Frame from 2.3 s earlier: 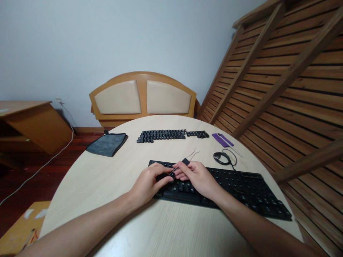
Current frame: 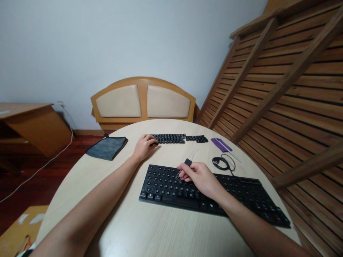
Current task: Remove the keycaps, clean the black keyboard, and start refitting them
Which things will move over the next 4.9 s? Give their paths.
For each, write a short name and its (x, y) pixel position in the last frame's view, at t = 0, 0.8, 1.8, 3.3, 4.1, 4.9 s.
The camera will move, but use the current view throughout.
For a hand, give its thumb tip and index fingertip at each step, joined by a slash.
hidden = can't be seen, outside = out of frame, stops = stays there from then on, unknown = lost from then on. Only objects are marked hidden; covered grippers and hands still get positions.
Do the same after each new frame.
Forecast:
wire keycap puller with black handle: (188, 163) (190, 161) (186, 174) (186, 170) (194, 158) (194, 157)
black keycap: hidden hidden hidden (180, 190) (181, 167) (181, 167)
left hand: (157, 146)/(158, 144) (154, 146)/(156, 144) (167, 155)/(168, 154) (177, 199)/(174, 183) (182, 172)/(182, 171) (182, 171)/(185, 166)
right hand: (178, 164)/(177, 172) (180, 162)/(181, 174) (178, 176)/(178, 182) (176, 173)/(178, 180) (186, 157)/(182, 162) (185, 156)/(181, 161)

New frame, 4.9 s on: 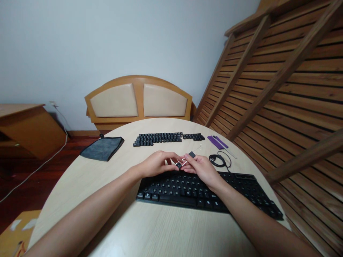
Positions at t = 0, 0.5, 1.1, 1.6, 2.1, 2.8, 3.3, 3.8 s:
wire keycap puller with black handle: (191, 155) (191, 156) (191, 155) (190, 157) (188, 158) (188, 158) (186, 160) (180, 167)
black keycap: (178, 166) (179, 168) (179, 161) (159, 142) (155, 143) stops
left hand: (179, 169)/(182, 164) (178, 171)/(182, 168) (180, 164)/(182, 160) (158, 142)/(159, 140) (155, 145)/(156, 143) (155, 145)/(156, 142) (165, 142)/(166, 140) (181, 165)/(180, 168)
right hand: (182, 154)/(179, 159) (182, 155)/(176, 160) (183, 155)/(179, 162) (181, 157)/(178, 164) (180, 159)/(177, 166) (179, 159)/(177, 167) (177, 162)/(179, 170) (176, 181)/(177, 179)

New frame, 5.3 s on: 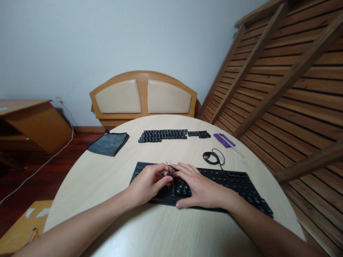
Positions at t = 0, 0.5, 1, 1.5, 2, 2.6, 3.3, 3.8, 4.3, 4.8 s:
wire keycap puller with black handle: (170, 174) (170, 178) (167, 170) (165, 166) (163, 165) (165, 169) (165, 169) (165, 168) (166, 167) (168, 169)
black wired keyboard: (197, 188) (196, 188) (196, 188) (196, 188) (196, 188) (196, 188) (196, 188) (196, 188) (195, 188) (189, 187)
black keycap: (171, 191) (171, 189) (171, 188) (172, 183) (174, 174) (167, 140) (162, 140) stops
left hand: (172, 177)/(172, 177) (172, 183)/(171, 186) (173, 172)/(171, 175) (171, 168)/(168, 173) (170, 167)/(166, 171) (171, 170)/(166, 175) (172, 170)/(166, 175) (172, 170)/(167, 175) (172, 169)/(169, 173) (173, 173)/(169, 179)
right hand: (177, 211)/(170, 175) (175, 198)/(175, 191) (172, 192)/(173, 188) (171, 188)/(170, 179) (175, 177)/(173, 172) (169, 142)/(166, 139) (165, 141)/(163, 139) (165, 142)/(164, 136) (185, 196)/(179, 167) (178, 206)/(174, 170)

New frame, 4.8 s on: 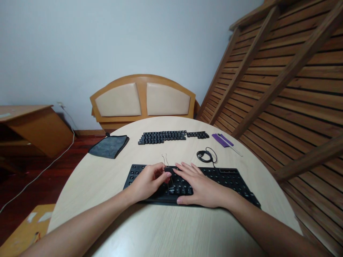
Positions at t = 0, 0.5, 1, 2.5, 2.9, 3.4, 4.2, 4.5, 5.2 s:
wire keycap puller with black handle: (168, 169) (169, 172) (173, 184) (167, 169) (167, 168) (168, 171) (166, 167) stops
black keycap: (171, 191) (171, 191) hidden (175, 184) (174, 184) (174, 185) (170, 141) (167, 141) (166, 141)
left hand: (172, 173)/(169, 180) (172, 176)/(169, 181) (175, 191)/(171, 193) (173, 173)/(170, 176) (174, 173)/(171, 176) (173, 176)/(170, 180) (171, 170)/(169, 176) stops

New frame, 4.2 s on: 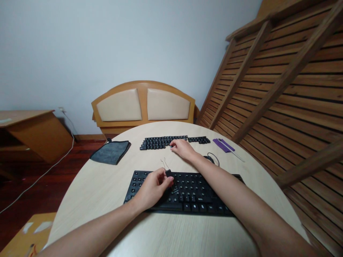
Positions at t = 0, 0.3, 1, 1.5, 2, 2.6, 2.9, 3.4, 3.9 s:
wire keycap puller with black handle: (169, 173) (169, 174) (169, 173) (169, 173) (169, 173) (172, 181) (175, 186) (169, 176) (169, 175)
left hand: (174, 176)/(171, 182) (173, 177)/(171, 182) (174, 177)/(171, 183) (174, 177)/(171, 183) (174, 176)/(171, 184) (176, 187)/(172, 193) (176, 192)/(172, 196) (177, 182)/(172, 184) (176, 180)/(173, 184)
right hand: (171, 149)/(170, 146) (170, 148)/(168, 146) (169, 147)/(167, 145) (178, 168)/(175, 157) (184, 215)/(176, 173) (180, 212)/(174, 181) (179, 211)/(174, 185) (176, 195)/(175, 192) (179, 195)/(177, 188)

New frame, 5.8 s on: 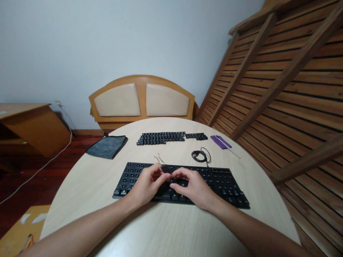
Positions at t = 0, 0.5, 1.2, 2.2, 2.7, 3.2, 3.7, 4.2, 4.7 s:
wire keycap puller with black handle: (165, 169) (162, 166) (164, 167) (164, 168) (164, 169) (168, 170) (168, 174) (173, 186) (165, 172)
black keycap: (173, 181) (172, 182) (175, 169) (168, 141) stops
left hand: (170, 175)/(167, 179) (170, 171)/(165, 176) (168, 172)/(165, 177) (168, 174)/(164, 179) (168, 174)/(165, 179) (172, 176)/(169, 182) (172, 177)/(169, 183) (173, 189)/(170, 194) (172, 177)/(168, 182)
right hand: (171, 185)/(169, 179) (170, 186)/(168, 182) (174, 172)/(175, 168) (168, 144)/(168, 142) (168, 145)/(168, 140) (179, 189)/(175, 178) (175, 209)/(170, 180) (174, 206)/(170, 183) (173, 193)/(171, 189)

